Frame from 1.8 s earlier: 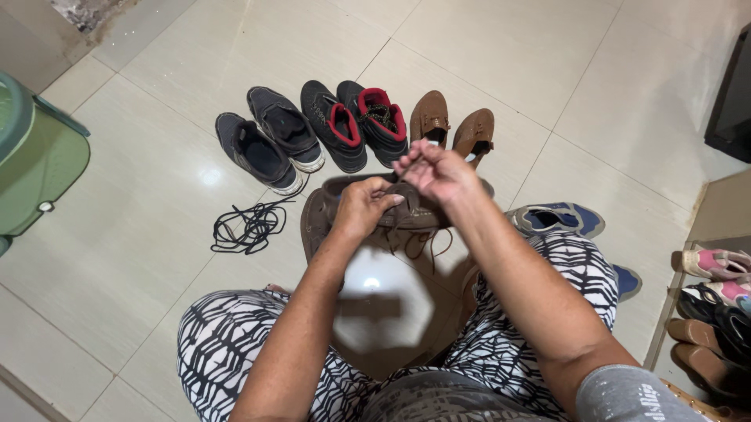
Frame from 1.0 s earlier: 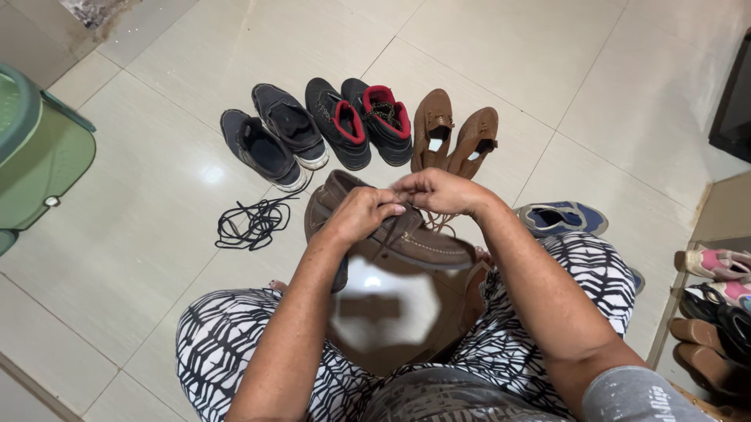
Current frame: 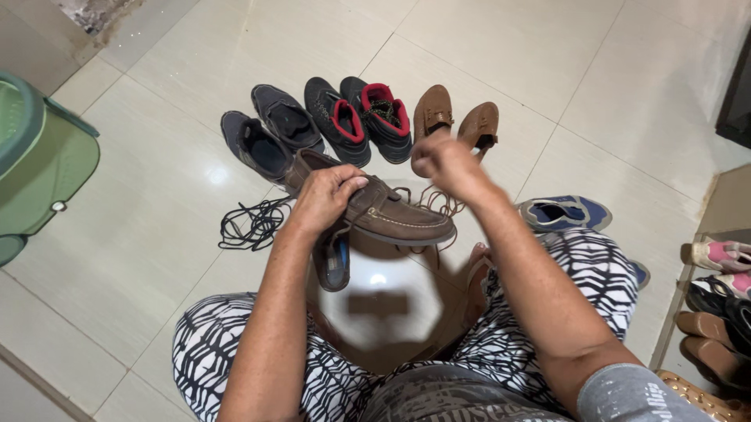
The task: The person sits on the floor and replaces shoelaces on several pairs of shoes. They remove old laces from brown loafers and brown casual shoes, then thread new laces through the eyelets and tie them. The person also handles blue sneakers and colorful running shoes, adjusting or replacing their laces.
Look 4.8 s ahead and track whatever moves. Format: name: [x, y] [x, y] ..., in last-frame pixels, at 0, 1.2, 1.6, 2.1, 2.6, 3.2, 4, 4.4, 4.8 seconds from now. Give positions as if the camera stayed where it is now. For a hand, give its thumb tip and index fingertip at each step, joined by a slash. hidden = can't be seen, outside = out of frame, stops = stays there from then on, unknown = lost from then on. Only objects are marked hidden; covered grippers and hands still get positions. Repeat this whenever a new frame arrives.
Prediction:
dark brown boat shoe: [371, 206] [393, 190] [374, 192] [378, 209] [342, 190] [361, 180] [365, 178] [367, 203] [364, 207]
dark brown shoelace: [401, 193] [377, 176] [350, 163] [364, 178] [394, 132] [392, 161] [388, 176] [371, 179] [376, 175]
left hand: [364, 183]/[363, 179] [364, 181]/[363, 169] [345, 165]/[342, 170] [360, 174]/[355, 179] [313, 168]/[309, 176] [331, 157]/[327, 162] [330, 153]/[328, 156] [349, 168]/[343, 162] [370, 194]/[362, 189]
right hand: [424, 167]/[423, 157] [388, 176]/[402, 186] [418, 167]/[429, 148] [369, 200]/[378, 185] [452, 113]/[452, 118] [404, 146]/[416, 130] [388, 191]/[387, 167] [369, 185]/[376, 187] [380, 169]/[380, 179]

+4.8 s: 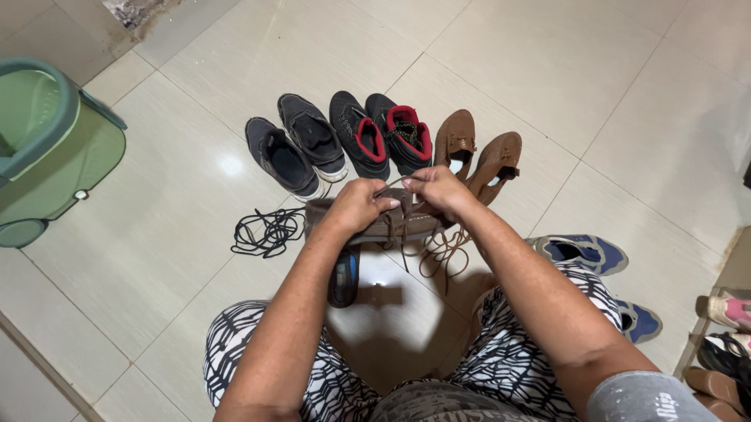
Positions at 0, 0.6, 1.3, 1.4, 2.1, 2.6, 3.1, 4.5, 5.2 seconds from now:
dark brown boat shoe: [387, 218] [380, 237] [390, 223] [388, 220] [384, 237] [389, 233] [370, 232] [335, 234] [341, 233]
dark brown boat shoe: [343, 267] [343, 267] [343, 267] [343, 267] [343, 267] [326, 223] [309, 239] [294, 238] [296, 236]
dark brown shoelace: [401, 188] [545, 150] [402, 203] [423, 201] [412, 247] [419, 255] [399, 243] [362, 216] [388, 224]
left hand: [395, 206]/[387, 200] [377, 227]/[372, 216] [382, 213]/[388, 204] [386, 215]/[389, 204] [384, 233]/[377, 232] [340, 283]/[332, 283] [352, 291]/[343, 294] [317, 284]/[306, 275] [357, 280]/[354, 269]
right hand: [405, 182]/[405, 191] [580, 122]/[571, 127] [414, 207]/[404, 205] [435, 187]/[427, 178] [398, 217]/[401, 225] [407, 259]/[420, 253] [384, 273]/[393, 271] [366, 254]/[364, 250] [377, 236]/[378, 237]

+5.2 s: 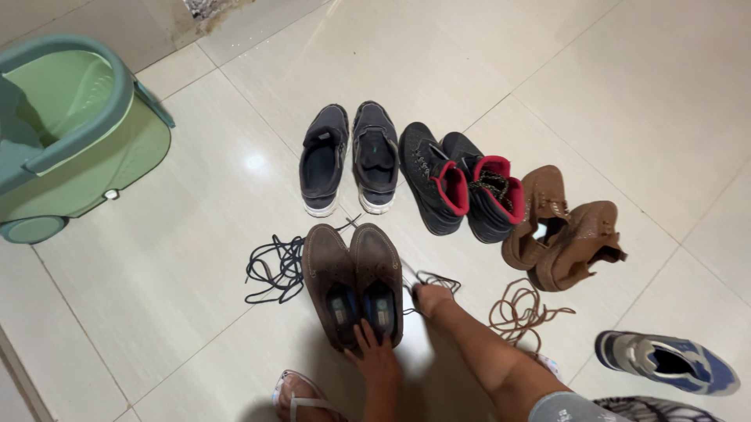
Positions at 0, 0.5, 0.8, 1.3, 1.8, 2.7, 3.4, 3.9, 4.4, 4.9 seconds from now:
dark brown shoelace: [432, 282] [460, 263] [457, 278] [428, 298] [447, 340] stops
blue and gray sneaker: [665, 362] [665, 362] [665, 362] [665, 362] [665, 362] [665, 377] [670, 380] [688, 383] [614, 315] [636, 313]
blue and gray sneaker: outside outside outside outside outside outside outside outside [685, 341] [715, 358]
left hand: [389, 349]/[386, 334] [403, 350]/[389, 339] [416, 357]/[401, 343] [418, 358]/[405, 339] [471, 355]/[463, 331] outside outside outside outside outside
right hand: [418, 295]/[417, 295] [466, 261]/[467, 254] [454, 268]/[458, 263] [423, 297]/[433, 278] [529, 332]/[540, 306] outside outside [693, 419]/[702, 413] [645, 388]/[646, 373] [692, 366]/[701, 350]

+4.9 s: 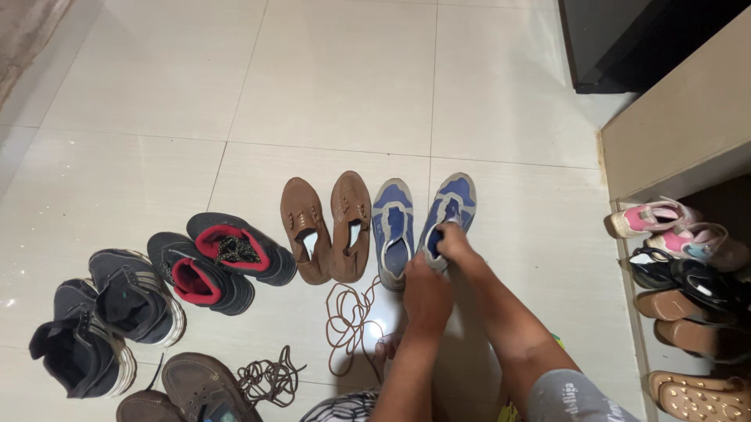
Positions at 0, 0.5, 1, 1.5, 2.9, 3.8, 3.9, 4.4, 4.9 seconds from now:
blue and gray sneaker: [448, 219] [434, 215] [436, 222] stops
bundle of navy shoelaces: hidden [435, 235] [498, 238] [483, 234] [405, 299] stops
neon multicolored running shoe: [529, 373] [529, 373] [529, 373] [529, 373] [529, 373] [557, 408] [552, 408] [520, 354] [517, 382]
neon multicolored running shoe: hidden hidden hidden hidden outside outside [591, 420] [577, 399] [561, 412]
left hand: [438, 268]/[422, 248] [439, 261]/[425, 240] [485, 279]/[486, 254] [482, 263]/[479, 243] [592, 341]/[579, 315] [581, 346]/[570, 320] [584, 349]/[571, 319] [553, 345]/[548, 327] [547, 340]/[536, 323]
right hand: [437, 237]/[435, 222] [439, 233]/[440, 222] [515, 247]/[515, 222] [506, 234]/[503, 219] [562, 394]/[559, 397] outside [552, 407]/[562, 400] [522, 386]/[538, 361] [517, 395]/[541, 384]

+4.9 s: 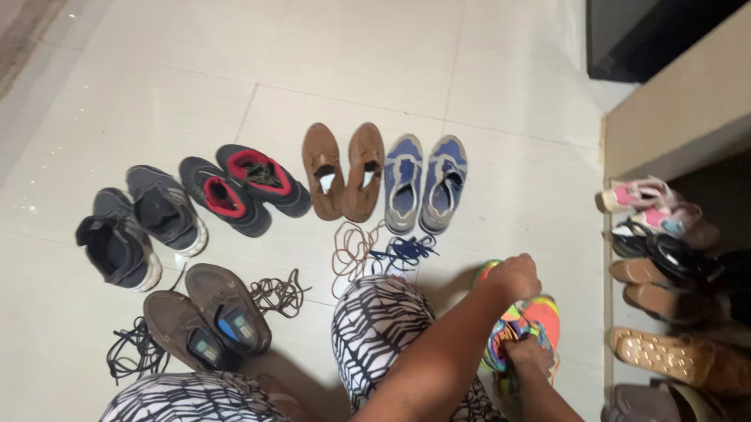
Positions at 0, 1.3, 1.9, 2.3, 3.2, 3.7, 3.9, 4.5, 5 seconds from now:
neon multicolored running shoe: [498, 316] [361, 119] [182, 263] [39, 361] outside outside outside outside outside
neon multicolored running shoe: [534, 346] [447, 133] [261, 215] [129, 270] [155, 408] [140, 383] [150, 375] [55, 384] [47, 382]
orange shoelace: hidden [426, 124] [242, 203] [94, 283] [101, 418] [100, 398] [100, 415] [18, 408] [26, 400]
left hand: [531, 283]/[525, 270] [387, 144]/[395, 136] [231, 255]/[217, 249] [112, 322]/[107, 320] outside outside outside outside outside/[180, 418]
right hand: [499, 342]/[523, 336] [424, 149]/[421, 123] [237, 250]/[228, 223] [127, 312]/[114, 292] outside/[126, 410] [118, 372]/[96, 361] [135, 370]/[117, 358] [61, 362]/[43, 347] [61, 364]/[43, 349]

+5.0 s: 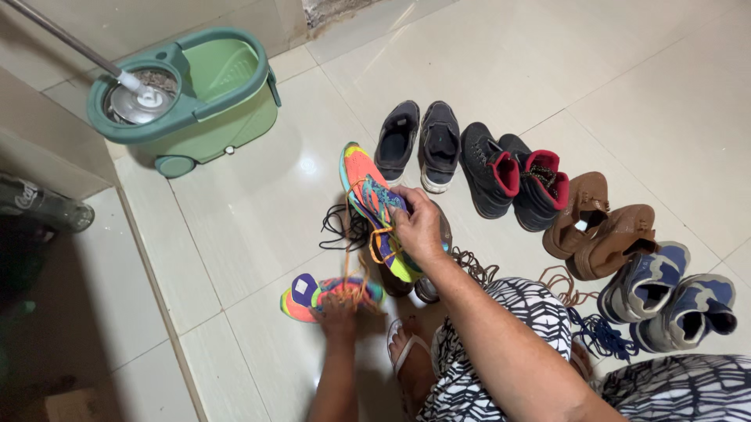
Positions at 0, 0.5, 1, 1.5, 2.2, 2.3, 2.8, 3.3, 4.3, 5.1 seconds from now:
neon multicolored running shoe: [331, 299] [325, 299] [342, 373] stops
neon multicolored running shoe: [379, 211] [374, 233] [271, 274] [311, 311] [325, 316] [326, 318] [343, 305] [318, 302] [329, 313] [328, 288]
orange shoelace: [364, 211] [364, 233] [279, 253] [414, 252] [419, 260] [419, 260] [413, 255] [317, 283] [347, 296] [324, 265]
left hand: [352, 308]/[347, 291] [343, 280]/[345, 273] [280, 280]/[291, 271] [295, 314]/[268, 298] [316, 308]/[285, 295] [317, 308]/[287, 296] [324, 302]/[313, 287] [287, 277]/[289, 279] [304, 281]/[307, 280] [303, 263]/[301, 265]
right hand: [393, 207]/[394, 191] [372, 228]/[369, 211] [299, 309]/[285, 293] [340, 266]/[334, 250] [333, 290]/[332, 287] [335, 289]/[333, 286] [338, 280]/[341, 277] [329, 301]/[338, 295] [317, 287]/[338, 273] [324, 277]/[343, 248]

